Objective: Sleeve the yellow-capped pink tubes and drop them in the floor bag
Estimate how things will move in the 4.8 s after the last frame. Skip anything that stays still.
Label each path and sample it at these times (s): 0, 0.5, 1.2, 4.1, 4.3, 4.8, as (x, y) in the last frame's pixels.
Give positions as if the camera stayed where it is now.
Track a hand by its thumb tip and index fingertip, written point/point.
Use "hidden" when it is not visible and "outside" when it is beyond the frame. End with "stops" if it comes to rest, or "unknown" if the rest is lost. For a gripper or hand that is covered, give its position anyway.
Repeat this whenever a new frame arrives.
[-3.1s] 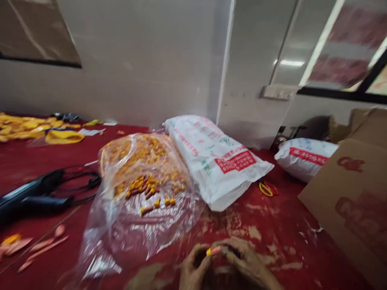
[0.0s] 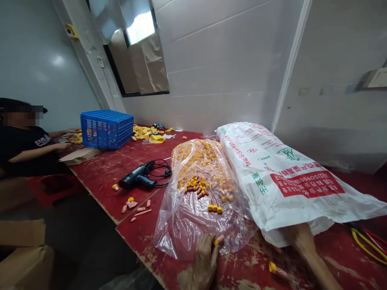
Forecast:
yellow-capped pink tube: (218, 241) (219, 243) (265, 277) (266, 264) stops
yellow-capped pink tube: hidden hidden hidden (230, 249) (247, 258) (261, 288)
left hand: (214, 240)/(217, 236) (216, 243)/(221, 243) (252, 286)/(252, 277) (231, 252)/(225, 244) (246, 264)/(240, 255) outside/(257, 276)

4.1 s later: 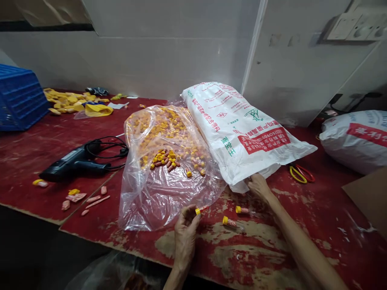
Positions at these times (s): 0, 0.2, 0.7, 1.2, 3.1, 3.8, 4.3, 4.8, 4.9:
yellow-capped pink tube: (201, 209) (216, 212) (228, 229) hidden (224, 212) stops
yellow-capped pink tube: hidden hidden hidden hidden (207, 215) (221, 226) (231, 234) (229, 239) (228, 238)
clear plastic sleeve: hidden hidden hidden hidden hidden (234, 227) (246, 229) (241, 238) (240, 238)
left hand: (201, 213)/(196, 207) (215, 217)/(210, 211) (223, 234)/(224, 222) (192, 193)/(195, 192) (205, 220)/(203, 214) (220, 231)/(219, 223) (228, 238)/(226, 229) (223, 242)/(226, 229) (224, 243)/(227, 230)
right hand: (243, 181)/(242, 178) (249, 204)/(241, 199) (232, 234)/(225, 226) unknown

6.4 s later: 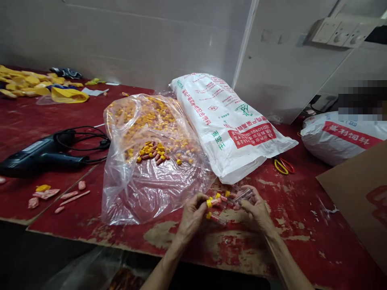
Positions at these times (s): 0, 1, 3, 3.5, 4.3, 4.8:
yellow-capped pink tube: (213, 202) (222, 224) (239, 205) stops
yellow-capped pink tube: hidden hidden (183, 197) (187, 198) (220, 210) (217, 215)
clear plastic sleeve: hidden hidden hidden hidden (235, 207) (229, 215)
left hand: (209, 201)/(209, 202) (213, 220)/(219, 223) (182, 198)/(182, 193) (185, 203)/(187, 199) (217, 213)/(218, 206) (216, 219)/(213, 213)
right hand: (239, 200)/(241, 190) (230, 233)/(221, 217) unknown

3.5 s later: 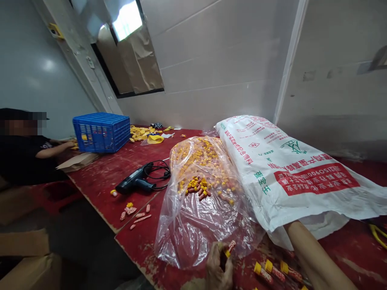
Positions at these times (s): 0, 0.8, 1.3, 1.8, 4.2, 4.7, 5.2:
yellow-capped pink tube: (230, 249) outside outside outside hidden outside outside
yellow-capped pink tube: hidden hidden hidden hidden (215, 240) (219, 253) outside
left hand: (227, 254)/(230, 250) outside/(272, 280) outside/(266, 288) outside (215, 247)/(216, 250) (218, 252)/(215, 244) outside/(247, 278)

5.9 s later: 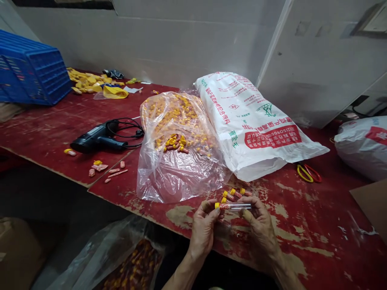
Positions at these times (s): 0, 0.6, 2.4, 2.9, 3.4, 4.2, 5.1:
yellow-capped pink tube: (223, 206) (232, 214) (238, 213) (238, 213) (238, 213) (238, 213) hidden
yellow-capped pink tube: hidden hidden (191, 189) (196, 196) (233, 213) (271, 194) hidden
left hand: (221, 209)/(216, 202) (226, 214)/(233, 210) (192, 193)/(189, 187) (197, 200)/(193, 195) (231, 216)/(229, 209) (202, 174)/(207, 173) (201, 173)/(199, 173)
right hand: (241, 210)/(241, 202) (235, 219)/(231, 212) unknown

